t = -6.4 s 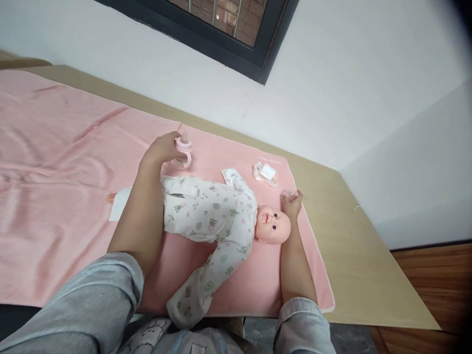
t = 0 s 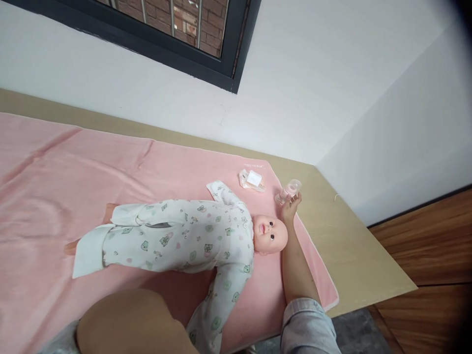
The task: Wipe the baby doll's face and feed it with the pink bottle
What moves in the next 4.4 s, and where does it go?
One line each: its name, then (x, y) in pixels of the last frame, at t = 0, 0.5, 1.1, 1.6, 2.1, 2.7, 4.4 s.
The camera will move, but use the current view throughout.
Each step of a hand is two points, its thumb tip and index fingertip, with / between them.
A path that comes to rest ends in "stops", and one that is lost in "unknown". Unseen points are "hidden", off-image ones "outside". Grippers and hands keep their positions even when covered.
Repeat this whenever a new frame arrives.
pink baby bottle: (286, 195) (287, 195) (288, 192) (277, 179) (252, 190) (250, 192) (149, 180)
clear bottle cap: (294, 186) (295, 187) (297, 184) (288, 164) (259, 174) (277, 188) (280, 201)
right hand: (290, 194)/(299, 192) (281, 194)/(302, 190) (281, 194)/(300, 188) (270, 189)/(284, 166) (237, 209)/(258, 168) (268, 200)/(288, 164) (278, 197)/(285, 193)

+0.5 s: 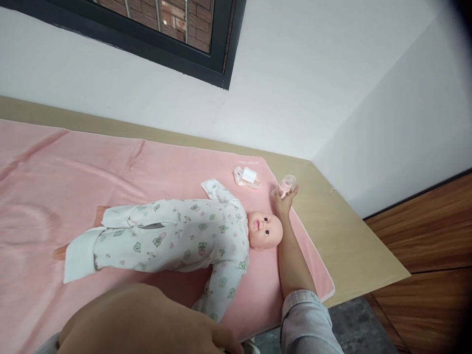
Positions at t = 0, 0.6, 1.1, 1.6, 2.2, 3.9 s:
pink baby bottle: (282, 191) (284, 188) (269, 174) (243, 186) (242, 189) (140, 181)
clear bottle cap: (290, 182) (291, 179) (280, 159) (250, 171) (267, 183) (276, 196)
right hand: (276, 190)/(297, 185) (276, 189)/(294, 183) (263, 185)/(276, 161) (228, 206)/(249, 165) (258, 196)/(278, 159) (274, 193)/(280, 189)

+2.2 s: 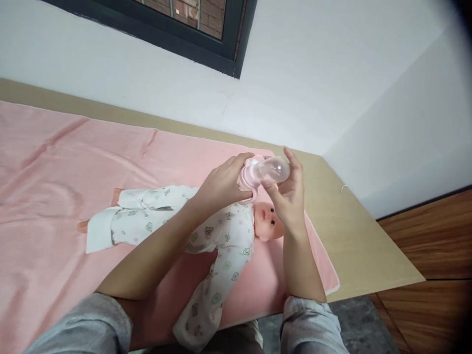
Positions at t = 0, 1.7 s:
pink baby bottle: (249, 176) (152, 166)
clear bottle cap: (276, 170) (283, 190)
left hand: (247, 190)/(255, 158) (159, 171)/(140, 150)
right hand: (266, 182)/(288, 146) (281, 186)/(288, 183)

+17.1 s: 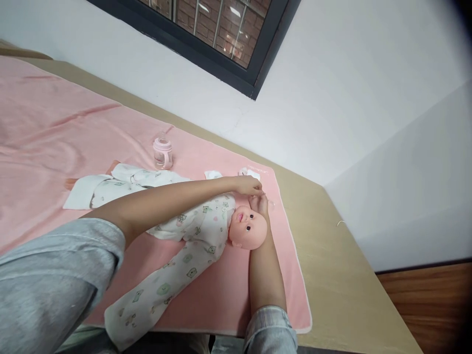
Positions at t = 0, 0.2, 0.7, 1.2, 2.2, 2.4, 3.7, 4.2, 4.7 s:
white folded wipe: (253, 174) (255, 180) (257, 183) (243, 182) (237, 177) (233, 202) (236, 222) (236, 221) (239, 215)
left hand: (264, 196)/(260, 199) (258, 182)/(251, 187) (249, 175)/(246, 181) (240, 186)/(242, 177) (238, 172)/(237, 172) (235, 196)/(224, 200) (233, 218)/(227, 218) (231, 213)/(229, 218) (233, 210)/(233, 214)
right hand: (244, 188)/(245, 184) (258, 183)/(251, 187) (266, 182)/(269, 184) (251, 179)/(254, 172) (248, 185)/(252, 169) (266, 186)/(263, 176) (256, 194)/(254, 190) stops

